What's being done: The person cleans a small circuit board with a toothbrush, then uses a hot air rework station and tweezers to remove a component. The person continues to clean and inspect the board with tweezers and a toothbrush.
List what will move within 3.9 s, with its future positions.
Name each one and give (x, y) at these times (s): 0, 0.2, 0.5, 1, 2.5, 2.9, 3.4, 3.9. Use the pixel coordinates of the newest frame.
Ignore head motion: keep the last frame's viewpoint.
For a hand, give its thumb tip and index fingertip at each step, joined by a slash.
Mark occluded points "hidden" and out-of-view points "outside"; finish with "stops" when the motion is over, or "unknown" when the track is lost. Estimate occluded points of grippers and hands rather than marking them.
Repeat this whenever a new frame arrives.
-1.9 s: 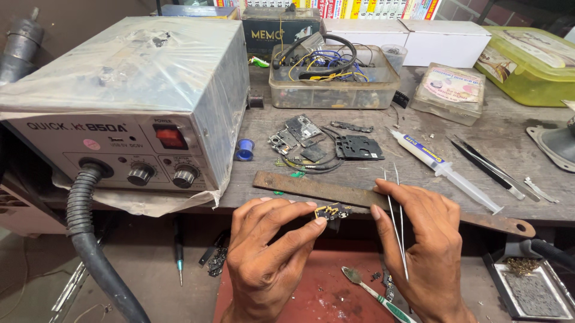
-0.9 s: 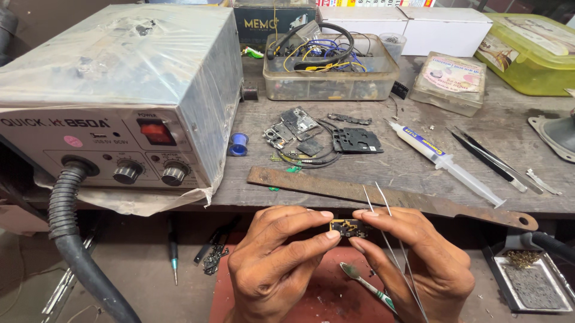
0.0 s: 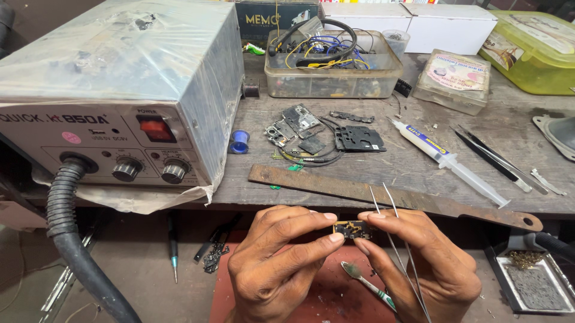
small black circuit board: (352, 230) (352, 229) (352, 230) (353, 233) (352, 243) (353, 245) (354, 249) (354, 251)
left hand: (336, 246)/(337, 235) (336, 246)/(337, 235) (337, 248)/(338, 236) (336, 250)/(338, 238) (350, 260)/(335, 228) (351, 262)/(335, 229) (353, 270)/(335, 234) (354, 272)/(335, 236)
right hand: (358, 239)/(376, 211) (358, 239)/(376, 212) (358, 241)/(376, 214) (359, 242)/(378, 216) (364, 245)/(376, 225) (364, 243)/(375, 224) (367, 244)/(376, 227) (369, 245)/(379, 229)

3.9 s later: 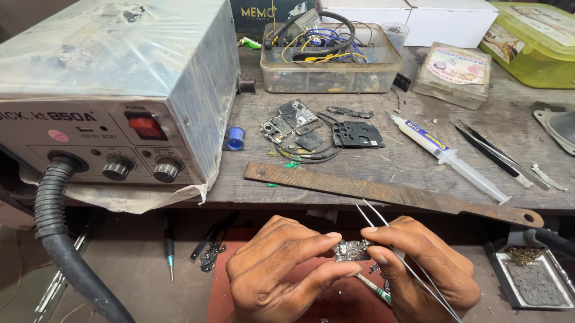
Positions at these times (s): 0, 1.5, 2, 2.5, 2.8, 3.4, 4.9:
small black circuit board: (353, 250) (349, 236) (345, 234) (347, 238) (351, 239) (357, 244) (357, 249)
silver tweezers: (408, 261) (402, 257) (401, 253) (393, 255) stops
left hand: (353, 272)/(333, 235) (341, 250)/(333, 235) (336, 248)/(308, 203) (339, 251)/(289, 192) (340, 250)/(289, 192) (347, 255)/(281, 187) (347, 258)/(280, 190)
right hand: (369, 244)/(379, 228) (363, 245)/(375, 226) (357, 247)/(377, 218) (355, 254)/(372, 222) (354, 252)/(373, 219) (361, 252)/(381, 225) (360, 254)/(378, 229)

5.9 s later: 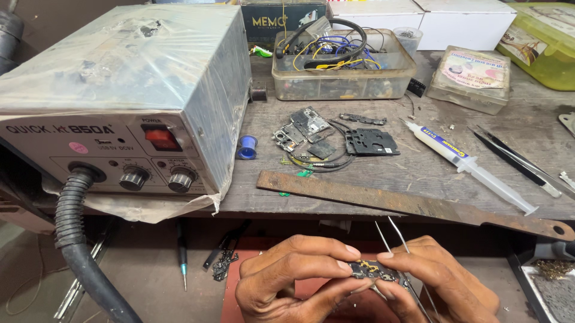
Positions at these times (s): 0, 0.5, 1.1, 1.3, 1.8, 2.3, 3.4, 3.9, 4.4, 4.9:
silver tweezers: (410, 274) (412, 278) (416, 278) (417, 277) (417, 278) (418, 279) stops
left hand: (364, 282)/(346, 263) (360, 275)/(350, 256) (360, 278)/(356, 243) (361, 279)/(354, 245) (364, 281)/(353, 250) (366, 286)/(355, 252) (368, 287)/(349, 257) (368, 292)/(348, 263) (362, 291)/(349, 258) (361, 291)/(349, 255)
right hand: (377, 277)/(390, 250) (387, 268)/(391, 256) (388, 257)/(390, 263) (390, 258)/(390, 263) (394, 261)/(394, 262) (398, 265)/(394, 260) (417, 262)/(400, 266) stops

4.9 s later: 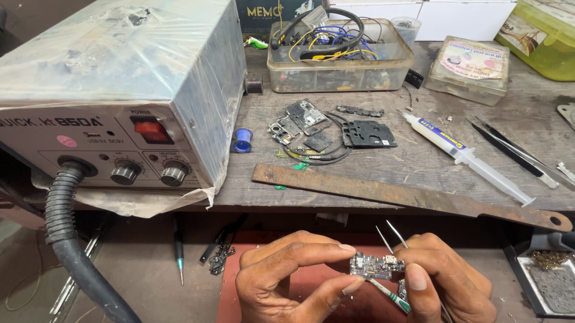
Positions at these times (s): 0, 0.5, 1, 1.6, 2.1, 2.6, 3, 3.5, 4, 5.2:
small black circuit board: (376, 266) (375, 265) (371, 262) (372, 263) (373, 263) (374, 265) (373, 267) (373, 269) (375, 269) (363, 257)
silver tweezers: (419, 274) (422, 273) (423, 270) (422, 270) (423, 271) (424, 273) (424, 274) (427, 274) (427, 272) (432, 266)
left hand: (358, 284)/(346, 248) (355, 276)/(344, 248) (352, 272)/(340, 244) (354, 276)/(341, 247) (354, 275)/(341, 247) (354, 275)/(342, 247) (352, 280)/(341, 247) (352, 283)/(340, 251) (355, 286)/(342, 252) (345, 275)/(330, 247)
right hand: (413, 258)/(397, 254) (413, 260)/(398, 251) (399, 269)/(402, 251) (398, 267)/(401, 250) (398, 266)/(406, 251) (397, 267)/(410, 252) (400, 270)/(412, 253) (398, 272)/(411, 253) (400, 271)/(410, 252) (407, 264)/(411, 243)

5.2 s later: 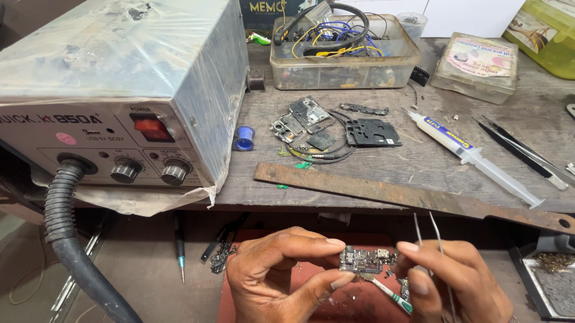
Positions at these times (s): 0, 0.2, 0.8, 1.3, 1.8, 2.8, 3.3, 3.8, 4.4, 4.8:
small black circuit board: (367, 259) (367, 259) (372, 261) (373, 262) (372, 266) (370, 259) (373, 262) (368, 266) (368, 252) (365, 245)
silver tweezers: (437, 268) (431, 267) (432, 268) (433, 268) (431, 269) (428, 268) (424, 268) (419, 270) (422, 267) (421, 265)
left hand: (348, 277)/(334, 248) (347, 276)/(335, 248) (352, 279)/(340, 251) (352, 279)/(343, 251) (353, 284)/(341, 254) (350, 276)/(341, 254) (350, 272)/(343, 258) (347, 260)/(344, 247) (345, 268)/(341, 247) (342, 260)/(342, 233)
right hand: (412, 266)/(415, 245) (402, 270)/(407, 246) (397, 265)/(407, 247) (398, 265)/(409, 249) (397, 268)/(407, 250) (398, 264)/(403, 247) (398, 260)/(400, 249) (398, 259)/(395, 258) (395, 254)/(394, 236) (388, 247)/(394, 230)

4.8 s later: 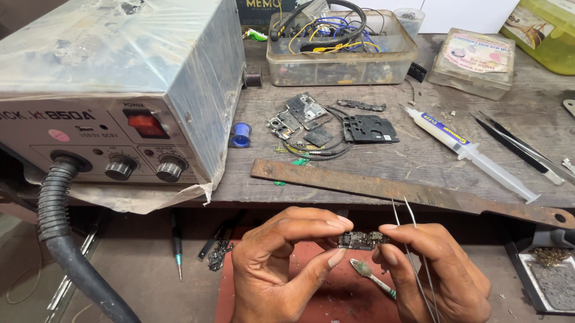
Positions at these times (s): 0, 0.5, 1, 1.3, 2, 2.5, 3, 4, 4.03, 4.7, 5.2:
small black circuit board: (362, 240) (362, 240) (361, 240) (357, 235) (355, 233) (358, 235) (357, 235) (357, 235) (357, 235) (349, 234) (352, 238)
silver tweezers: (418, 259) (418, 257) (418, 258) (427, 262) (395, 278) (398, 278) (397, 280) (396, 279) (397, 278) (390, 285) (382, 285)
left hand: (339, 255)/(338, 228) (342, 258)/(341, 236) (343, 255)/(342, 234) (340, 252)/(338, 234) (339, 251)/(319, 209) (342, 254)/(323, 214) (343, 255)/(322, 213) (342, 255)/(324, 217) (342, 254)/(324, 219) (322, 250)/(323, 244) (327, 254)/(323, 252)
right hand: (385, 242)/(391, 225) (384, 244)/(390, 226) (384, 245)/(389, 229) (409, 256)/(430, 228) (387, 272)/(410, 259) (386, 269)/(410, 258) (383, 271)/(411, 259) (382, 269)/(408, 256) (383, 268)/(411, 255) (376, 279)/(398, 262) (372, 278)/(393, 263)

